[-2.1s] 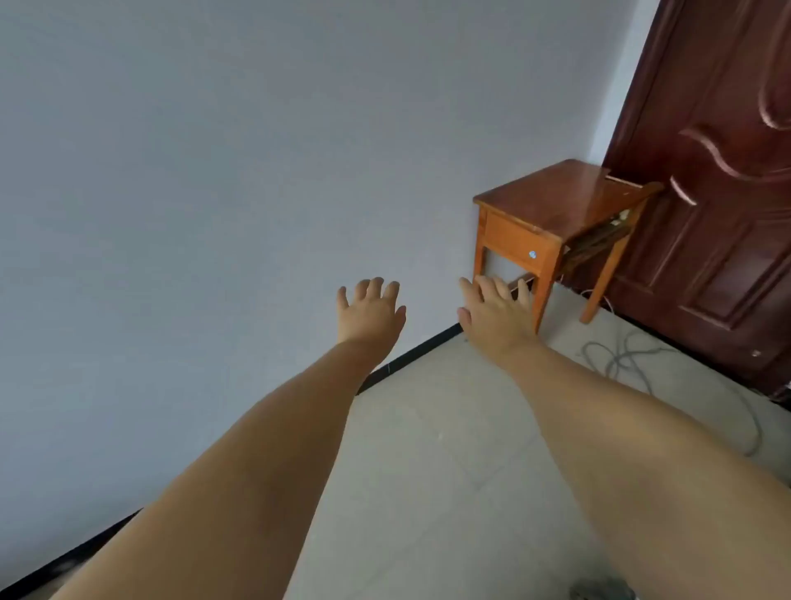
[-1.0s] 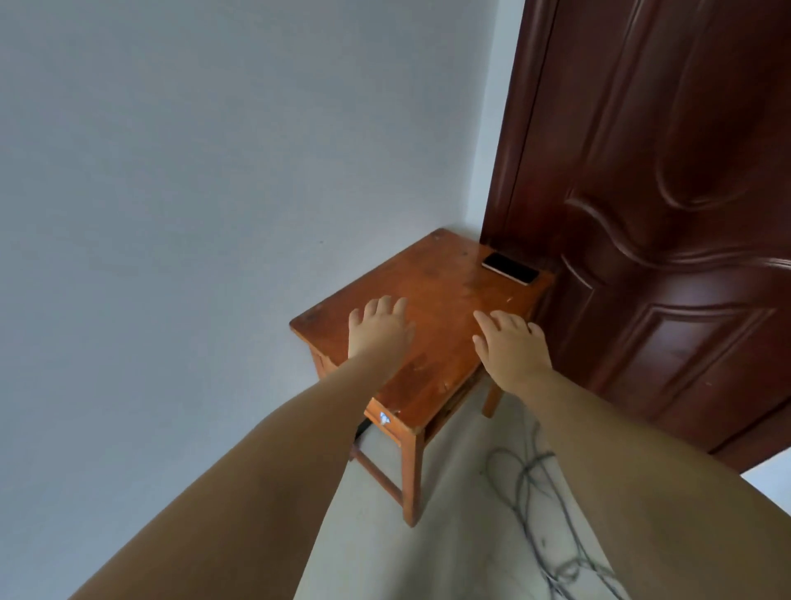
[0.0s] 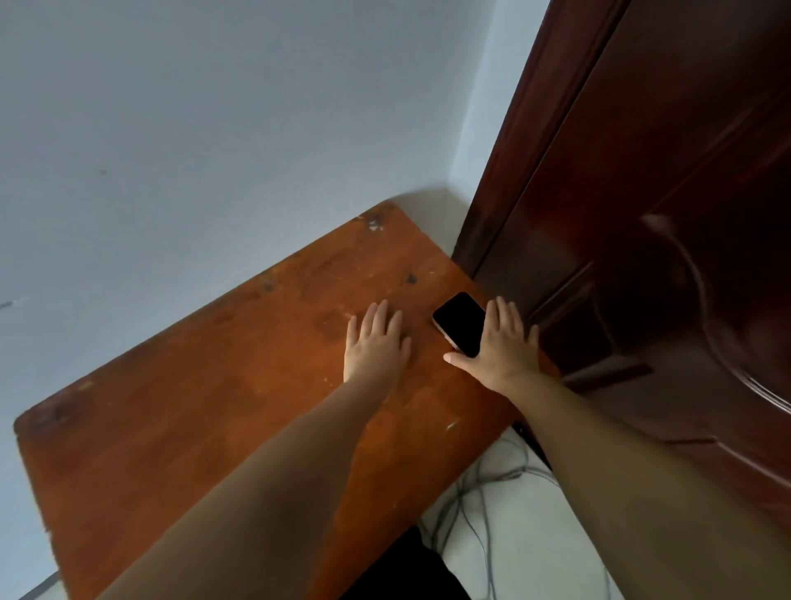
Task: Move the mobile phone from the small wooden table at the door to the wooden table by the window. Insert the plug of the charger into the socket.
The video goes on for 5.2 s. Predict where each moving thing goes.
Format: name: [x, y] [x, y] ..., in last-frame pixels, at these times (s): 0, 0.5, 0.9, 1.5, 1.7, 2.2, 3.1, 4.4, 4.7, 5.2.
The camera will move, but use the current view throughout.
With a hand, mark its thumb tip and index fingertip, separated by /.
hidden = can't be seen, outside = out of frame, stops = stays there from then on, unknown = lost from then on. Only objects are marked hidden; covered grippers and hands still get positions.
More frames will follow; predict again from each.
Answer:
black smartphone: [467, 328] [490, 309] [437, 297] [38, 520] outside hidden hidden hidden hidden hidden
left hand: [409, 332]/[399, 305] [412, 333]/[401, 305] [356, 331]/[344, 308] outside outside unknown
right hand: [442, 354]/[493, 298] [471, 329]/[508, 298] [415, 324]/[452, 273] [29, 583]/[52, 467] outside unknown

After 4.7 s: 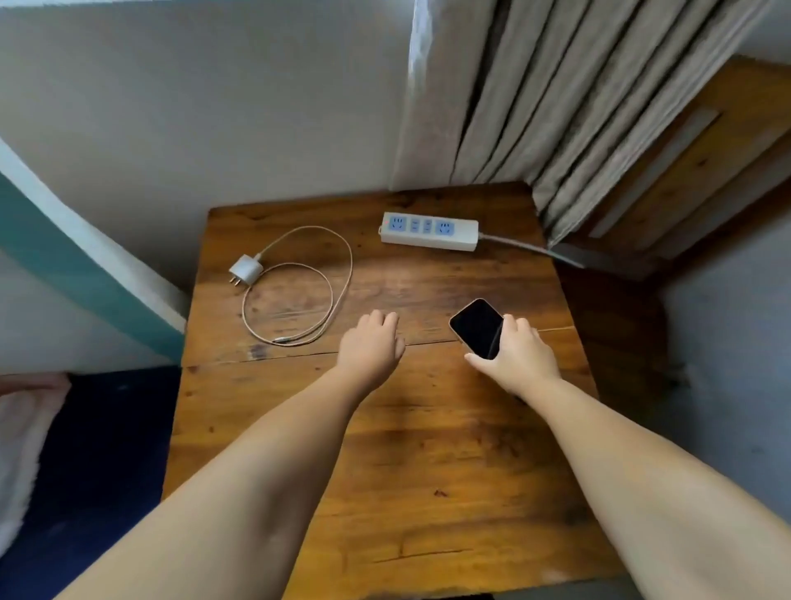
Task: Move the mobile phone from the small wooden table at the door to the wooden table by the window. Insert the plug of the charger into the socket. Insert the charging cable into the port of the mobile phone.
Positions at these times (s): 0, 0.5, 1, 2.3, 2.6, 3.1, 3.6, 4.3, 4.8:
black smartphone: [486, 335] [475, 324] [457, 312] [482, 330] stops
white charger plug: [246, 270] [246, 270] [246, 270] [355, 201] [438, 202] [432, 216] stops
white charging cable: [300, 291] [300, 291] [300, 291] [346, 329] [393, 325] [406, 334] [411, 334] [418, 319] [461, 269]
left hand: [399, 332]/[392, 319] [402, 337]/[392, 308] [393, 336]/[387, 307] [266, 251]/[268, 248] [282, 233]/[293, 227] [345, 244]/[353, 240] [353, 248]/[355, 236] [382, 254]/[390, 252] [459, 348]/[472, 344]
right hand: [465, 350]/[502, 323] [458, 337]/[491, 304] [432, 310]/[460, 278] [354, 208]/[363, 190] [438, 210]/[441, 190] [433, 223]/[429, 202] [428, 226]/[437, 215] [388, 237]/[376, 232] [489, 320]/[488, 325]

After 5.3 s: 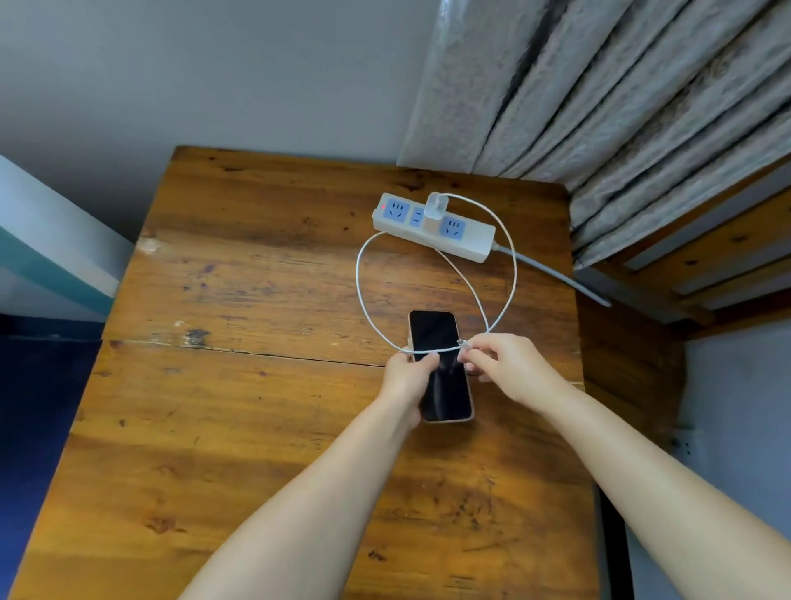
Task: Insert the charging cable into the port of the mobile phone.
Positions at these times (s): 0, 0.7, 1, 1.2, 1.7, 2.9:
black smartphone: [441, 366] [201, 279] [204, 284] [204, 279] [198, 301] [207, 302]
white charging cable: [451, 272] [380, 307] [371, 317] [374, 317] [369, 376] [369, 376]
left hand: [437, 357]/[436, 354] [185, 276]/[184, 268] [192, 280]/[191, 274] [188, 273]/[191, 263] [178, 291]/[189, 277] [93, 272]/[164, 269]
right hand: [461, 349]/[453, 357] [259, 330]/[237, 345] [249, 327]/[261, 359] [251, 332]/[237, 357] [264, 316]/[251, 327] [253, 321]/[232, 315]

